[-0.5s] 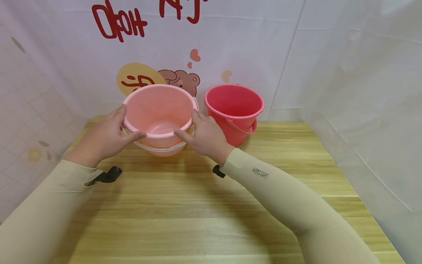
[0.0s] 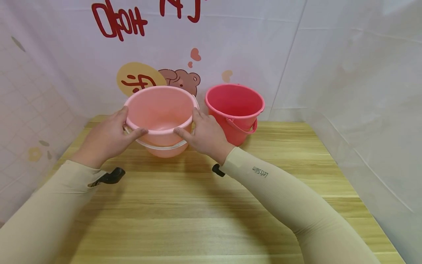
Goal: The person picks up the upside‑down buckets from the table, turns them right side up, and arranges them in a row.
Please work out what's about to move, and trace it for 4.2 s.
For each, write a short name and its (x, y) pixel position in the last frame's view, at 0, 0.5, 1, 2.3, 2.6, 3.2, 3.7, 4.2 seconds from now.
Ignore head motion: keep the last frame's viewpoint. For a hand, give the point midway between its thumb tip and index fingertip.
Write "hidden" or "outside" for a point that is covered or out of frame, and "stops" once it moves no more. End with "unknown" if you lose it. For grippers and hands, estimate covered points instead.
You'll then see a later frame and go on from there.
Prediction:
left hand: (139, 114) (140, 121) (142, 122) (146, 117) (146, 117) (148, 116) (150, 114) (151, 113)

